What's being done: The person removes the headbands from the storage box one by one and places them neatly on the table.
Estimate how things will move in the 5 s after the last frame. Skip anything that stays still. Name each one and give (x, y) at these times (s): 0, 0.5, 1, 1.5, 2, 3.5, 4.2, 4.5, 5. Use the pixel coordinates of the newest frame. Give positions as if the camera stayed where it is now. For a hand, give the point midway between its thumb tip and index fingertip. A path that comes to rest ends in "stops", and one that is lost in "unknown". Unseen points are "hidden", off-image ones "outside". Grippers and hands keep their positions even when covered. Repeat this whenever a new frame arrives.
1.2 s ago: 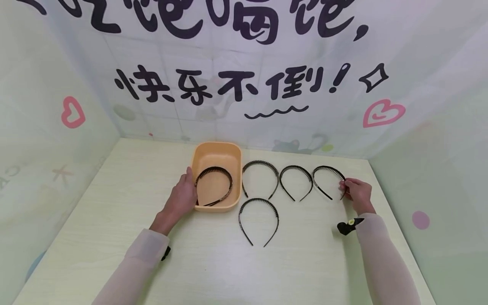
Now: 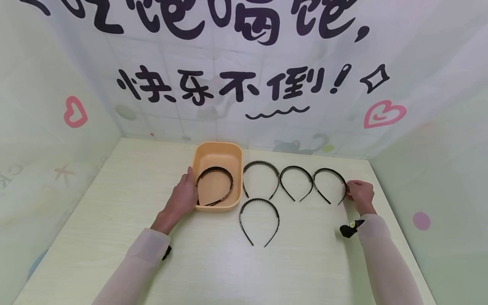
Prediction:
black toothed headband: (215, 185) (215, 185) (215, 185) (215, 185) (215, 185) (210, 181) (214, 179) (222, 178) (252, 182)
right hand: (341, 183) (327, 172) (287, 170) (250, 173) (222, 176) (215, 175) (222, 169) (231, 165) (257, 171)

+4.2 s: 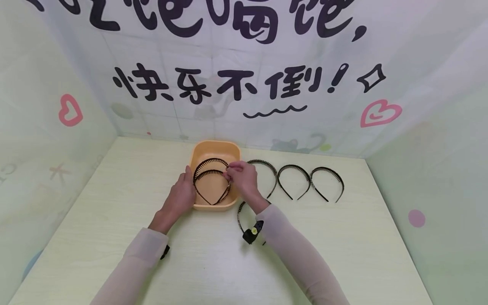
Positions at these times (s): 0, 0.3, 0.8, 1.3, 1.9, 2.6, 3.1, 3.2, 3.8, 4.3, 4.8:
black toothed headband: (212, 178) (220, 177) (249, 181) (273, 197) (287, 205) (295, 214) (297, 218) stops
right hand: (220, 168) (229, 164) (255, 170) (278, 184) (295, 196) (303, 204) (305, 208) (305, 208) (306, 208) (307, 207) (305, 197)

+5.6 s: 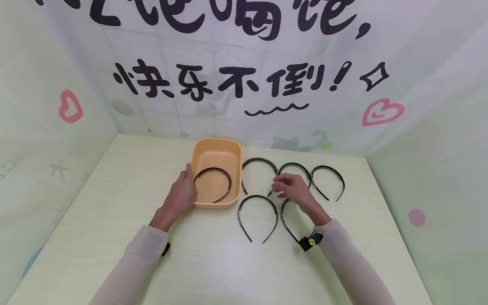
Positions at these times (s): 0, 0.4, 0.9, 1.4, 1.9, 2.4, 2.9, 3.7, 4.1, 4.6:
black toothed headband: (213, 184) (213, 184) (213, 184) (212, 184) (211, 182) (209, 178) (209, 179) (218, 177) (228, 176) (249, 178)
right hand: (268, 182) (245, 179) (223, 178) (216, 176) (214, 174) (215, 170) (212, 171) (226, 165) (239, 165) (259, 170)

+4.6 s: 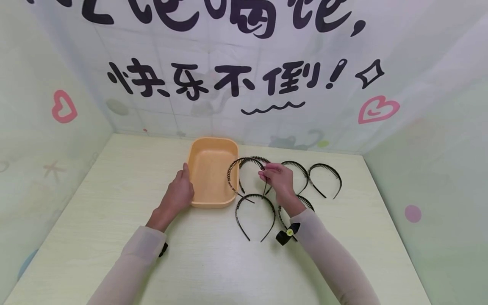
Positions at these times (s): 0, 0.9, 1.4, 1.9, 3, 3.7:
black toothed headband: (246, 177) (295, 189) (314, 197) (329, 203) (337, 214) hidden
right hand: (256, 168) (303, 182) (322, 192) (335, 200) (345, 210) unknown

